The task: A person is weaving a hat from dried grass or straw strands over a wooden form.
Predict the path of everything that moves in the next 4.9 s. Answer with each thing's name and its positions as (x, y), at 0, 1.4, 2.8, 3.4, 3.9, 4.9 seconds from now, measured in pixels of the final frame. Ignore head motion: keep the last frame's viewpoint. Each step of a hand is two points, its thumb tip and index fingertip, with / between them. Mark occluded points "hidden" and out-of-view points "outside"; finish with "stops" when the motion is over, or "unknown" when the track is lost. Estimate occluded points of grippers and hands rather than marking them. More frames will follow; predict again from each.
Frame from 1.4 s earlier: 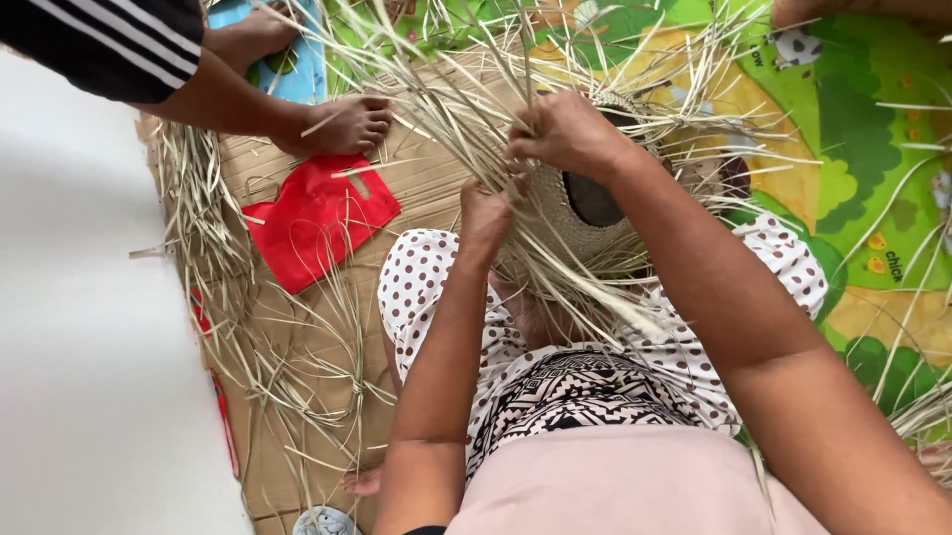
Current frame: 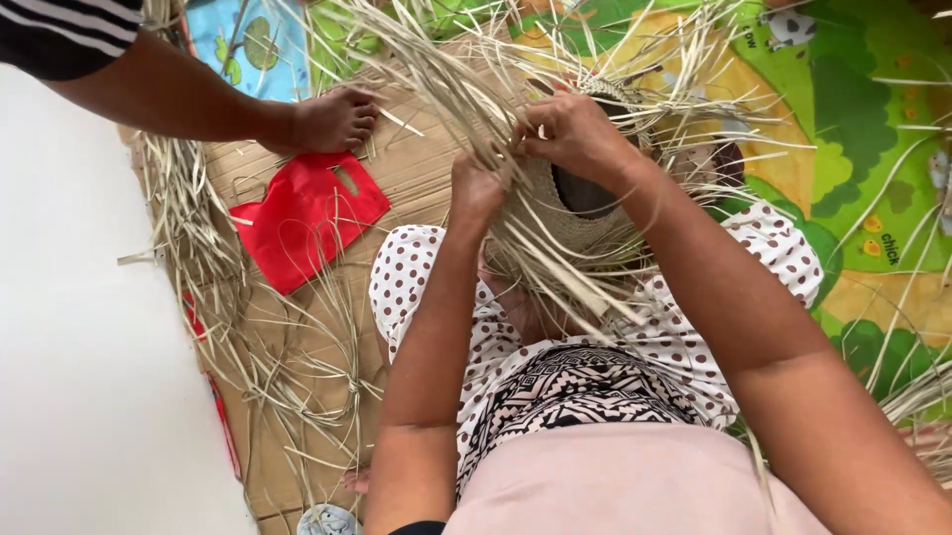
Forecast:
left hand: (523, 159)/(516, 161) (511, 139)/(506, 140) (532, 153)/(523, 149) (532, 150)/(487, 108) (524, 145)/(509, 138) (532, 144)/(521, 142)
right hand: (521, 150)/(517, 142) (516, 128)/(512, 121) (546, 148)/(538, 144) (536, 129)/(538, 132) (551, 188)/(545, 184) (539, 101)/(542, 108)

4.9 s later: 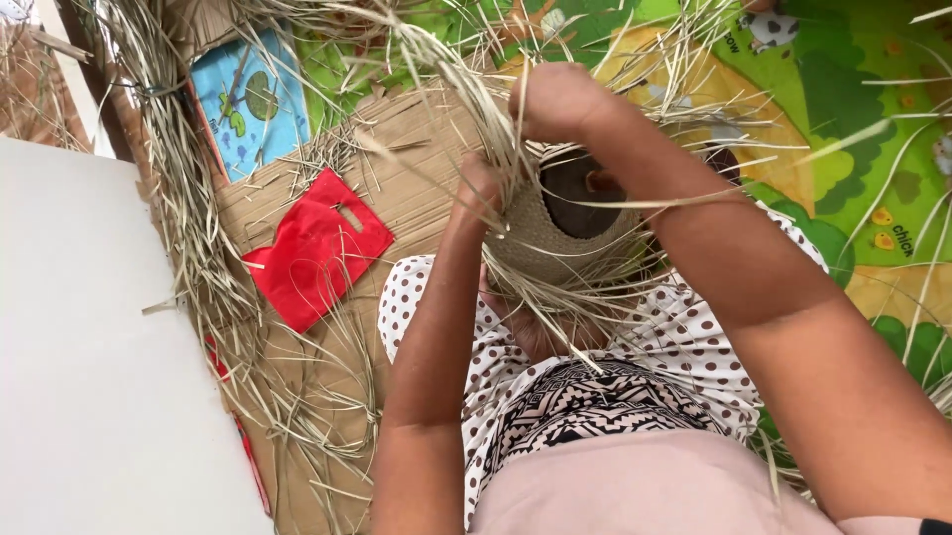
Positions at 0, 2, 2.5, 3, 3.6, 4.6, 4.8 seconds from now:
partly woven straw hat: (565, 214) (565, 199) (560, 205) (556, 217) (549, 217) (532, 207) (532, 207)
single straw strand: hidden hidden (617, 153) (612, 168) (608, 172) (529, 215) (522, 225)
left hand: (521, 167)/(511, 165) (503, 208)/(492, 205) (508, 203)/(498, 201) (518, 226)/(508, 222) (482, 253)/(487, 265) (491, 249)/(496, 240) (491, 257)/(495, 250)
right hand: (522, 127)/(526, 133) (915, 436)/(933, 463) (589, 161)/(608, 164) (602, 169)/(611, 182) (647, 137)/(639, 149) (513, 226)/(511, 230) (508, 237)/(502, 236)

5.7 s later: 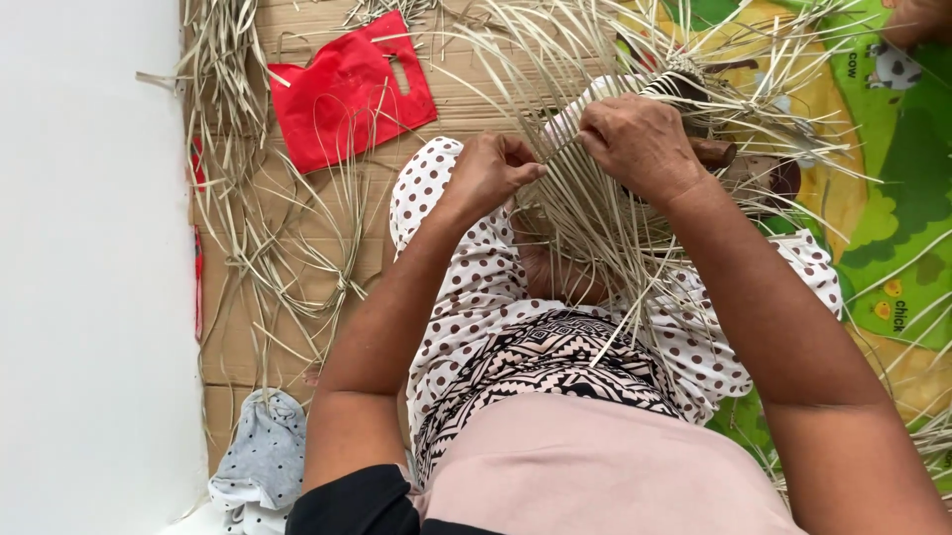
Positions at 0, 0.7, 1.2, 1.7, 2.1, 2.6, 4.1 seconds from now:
single straw strand: (568, 144) (561, 149) (587, 130) (610, 121) (587, 134) hidden hidden
right hand: (588, 127)/(598, 131) (587, 128)/(601, 130) (635, 104)/(638, 104) (728, 91)/(732, 61) (625, 188)/(621, 121) (592, 157)/(580, 131) (521, 136)/(536, 130)

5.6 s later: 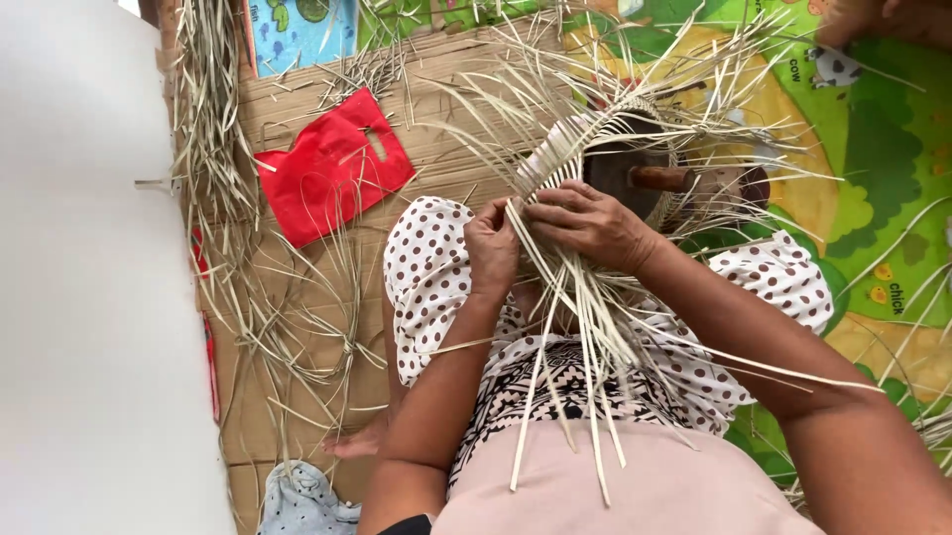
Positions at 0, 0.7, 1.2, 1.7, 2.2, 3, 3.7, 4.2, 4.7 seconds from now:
left hand: (521, 198)/(525, 197) (521, 195)/(521, 192) (528, 202)/(530, 199) (519, 203)/(512, 185) (533, 188)/(539, 203) (537, 208)/(522, 168) (538, 196)/(533, 181) (559, 185)/(556, 184) (547, 218)/(551, 193)
right hand: (536, 229)/(527, 223) (537, 219)/(534, 214) (533, 178)/(537, 182) (505, 166)/(506, 164) (527, 178)/(525, 178) (511, 156)/(514, 144) (529, 145)/(524, 137) (532, 165)/(533, 149) (554, 192)/(564, 184)

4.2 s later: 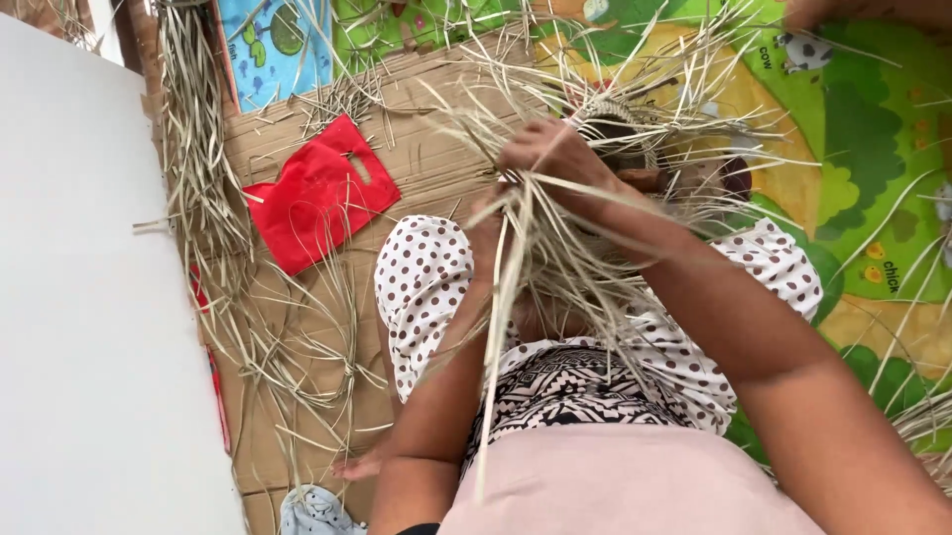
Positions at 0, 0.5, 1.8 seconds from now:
left hand: (532, 194)/(530, 193) (526, 227)/(527, 202) (532, 183)/(531, 184)
right hand: (502, 177)/(503, 162) (527, 201)/(537, 192) (551, 173)/(546, 166)

